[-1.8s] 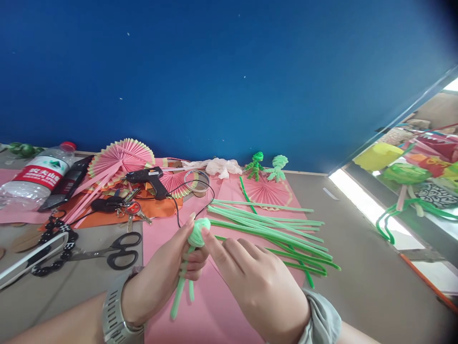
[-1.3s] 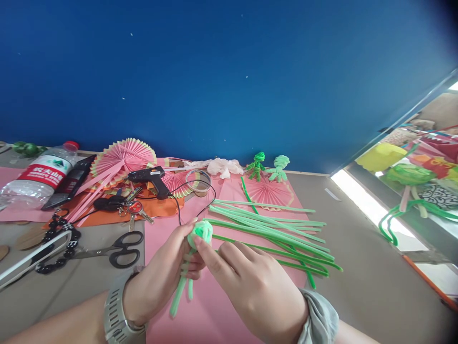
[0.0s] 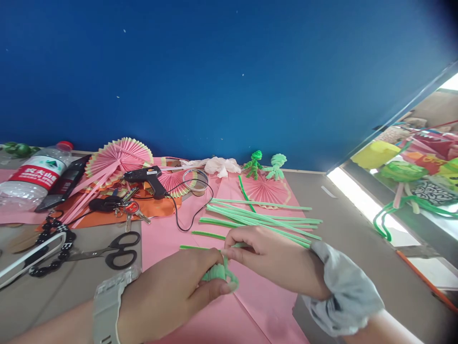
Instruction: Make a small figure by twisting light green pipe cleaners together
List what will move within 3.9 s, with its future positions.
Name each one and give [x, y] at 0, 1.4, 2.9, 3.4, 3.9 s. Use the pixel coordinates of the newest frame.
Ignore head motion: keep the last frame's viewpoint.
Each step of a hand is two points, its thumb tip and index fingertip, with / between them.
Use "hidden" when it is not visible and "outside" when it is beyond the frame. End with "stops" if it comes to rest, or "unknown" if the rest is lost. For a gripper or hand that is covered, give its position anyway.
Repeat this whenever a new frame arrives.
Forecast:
light green pipe cleaner figure with coiled head and loose stems: [218, 275] [205, 244] [215, 284] [209, 273] [206, 271]
left hand: [226, 280]/[221, 283] [202, 233]/[209, 258] [208, 285]/[224, 271] [205, 279]/[213, 252] [202, 278]/[207, 247]
right hand: [229, 246]/[232, 260] [220, 282]/[195, 245] [227, 243]/[230, 242] [233, 257]/[224, 252] [238, 261]/[216, 260]

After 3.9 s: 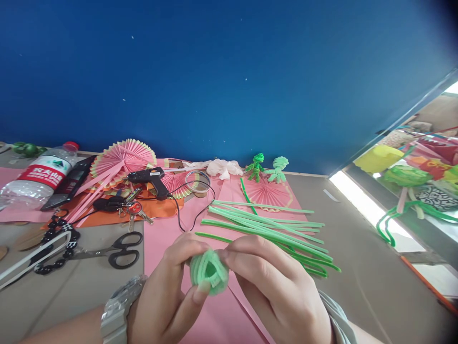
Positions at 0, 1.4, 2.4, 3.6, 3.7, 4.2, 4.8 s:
light green pipe cleaner figure with coiled head and loose stems: [209, 271] [211, 272] [213, 271] [208, 267] [208, 265] [206, 263] [195, 239]
left hand: [205, 278]/[210, 248] [197, 250]/[213, 261] [211, 278]/[224, 280] [205, 273]/[219, 263] [205, 271]/[218, 261] [207, 271]/[217, 252] [196, 243]/[206, 232]
right hand: [241, 262]/[220, 261] [219, 292]/[236, 275] [220, 290]/[224, 249] [223, 274]/[230, 257] [222, 271]/[227, 258] [224, 264]/[225, 267] [231, 276]/[207, 244]

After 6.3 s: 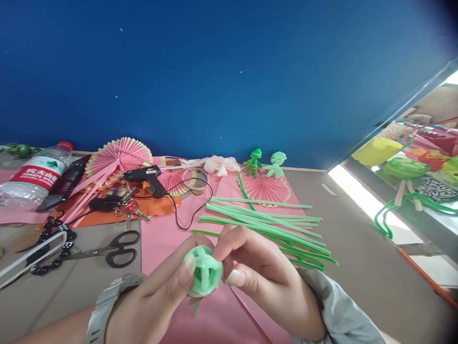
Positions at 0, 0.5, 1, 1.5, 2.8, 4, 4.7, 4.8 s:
light green pipe cleaner figure with coiled head and loose stems: [204, 272] [204, 274] [206, 277] [204, 263] [208, 264] [207, 244] [202, 234] [203, 235]
left hand: [190, 255]/[209, 281] [191, 259]/[207, 286] [204, 263]/[206, 294] [202, 237]/[206, 276] [203, 236]/[219, 277] [202, 235]/[207, 258] [194, 224]/[206, 246] [197, 225]/[207, 248]
right hand: [224, 276]/[217, 265] [221, 273]/[221, 270] [223, 281]/[234, 278] [236, 272]/[221, 274] [233, 273]/[219, 270] [227, 225]/[226, 225] [254, 231]/[236, 238] [248, 233]/[232, 239]

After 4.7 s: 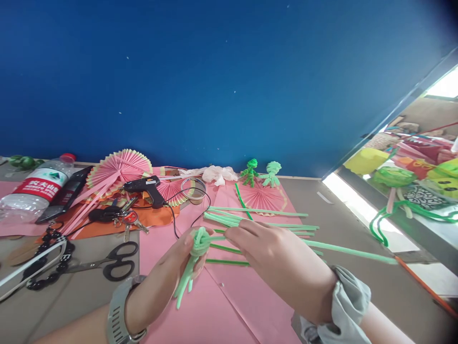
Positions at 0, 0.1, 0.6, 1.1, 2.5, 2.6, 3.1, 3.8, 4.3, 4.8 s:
single light green pipe cleaner: [308, 244] [305, 248] [295, 243] [269, 259] [281, 264] [280, 264] [276, 264] [284, 267] [211, 249] [214, 252]
left hand: [192, 235]/[204, 257] [194, 236]/[205, 259] [192, 235]/[205, 254] [188, 236]/[203, 257] [184, 236]/[210, 237] [187, 238]/[212, 232] [190, 237]/[204, 252] [194, 235]/[208, 245] [196, 237]/[203, 250] [187, 231]/[197, 250]
right hand: [250, 241]/[233, 248] [244, 243]/[229, 250] [237, 242]/[227, 247] [223, 248]/[218, 253] [220, 257]/[215, 261] [219, 258]/[215, 262] [220, 268]/[209, 273] [221, 248]/[215, 251] [218, 251]/[217, 256] [232, 258]/[210, 249]

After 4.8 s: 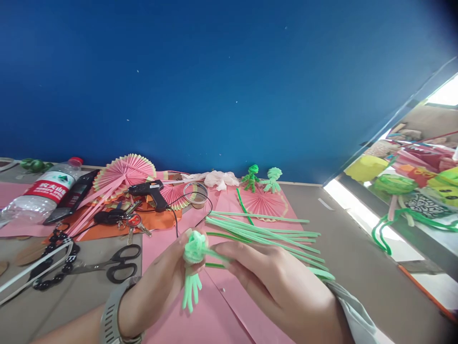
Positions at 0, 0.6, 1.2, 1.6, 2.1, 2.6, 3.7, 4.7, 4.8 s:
light green pipe cleaner figure with coiled head and loose stems: [195, 248] [196, 251] [199, 256] [203, 241] [208, 244] [211, 246] [198, 247] [196, 249] [195, 254]
single light green pipe cleaner: [217, 254] [209, 262] [217, 267] [218, 249] [215, 256] [209, 254] [197, 262] [208, 262] [207, 264]
left hand: [191, 234]/[201, 252] [198, 242]/[199, 259] [198, 237]/[202, 260] [193, 236]/[197, 213] [203, 245]/[208, 232] [205, 249]/[215, 233] [192, 245]/[199, 229] [189, 249]/[201, 232] [187, 249]/[201, 237]
right hand: [234, 260]/[214, 251] [230, 265]/[215, 270] [225, 266]/[223, 276] [230, 253]/[234, 266] [226, 266]/[219, 263] [223, 264]/[213, 260] [217, 278]/[204, 274] [226, 262]/[223, 268] [225, 262]/[222, 271]

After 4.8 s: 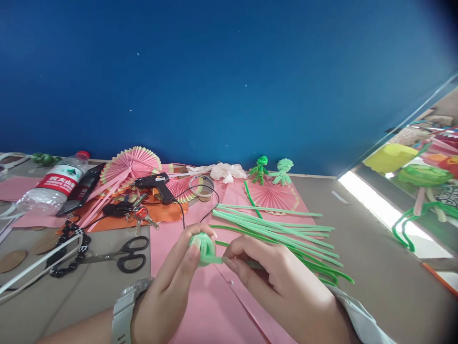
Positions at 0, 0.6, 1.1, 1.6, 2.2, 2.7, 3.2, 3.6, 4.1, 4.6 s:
light green pipe cleaner figure with coiled head and loose stems: [203, 248] [200, 255] [225, 286] [225, 282] [215, 263] [207, 247] [209, 250] [209, 259] [210, 252] [205, 249]
single light green pipe cleaner: [215, 260] [221, 265] [242, 267] [268, 271] [304, 277] hidden hidden hidden hidden hidden
left hand: [195, 244]/[209, 231] [205, 254]/[217, 246] [230, 297]/[243, 261] [233, 294]/[239, 242] [216, 266]/[222, 259] [211, 245]/[212, 252] [217, 251]/[216, 257] [214, 260]/[216, 260] [222, 268]/[221, 258] [200, 226]/[211, 240]
right hand: [234, 258]/[232, 267] [229, 263]/[225, 264] [244, 260]/[251, 265] [240, 255]/[239, 266] [237, 274]/[221, 269] [226, 284]/[207, 252] [238, 278]/[209, 246] [237, 276]/[214, 249] [235, 275]/[212, 249] [234, 277]/[212, 259]

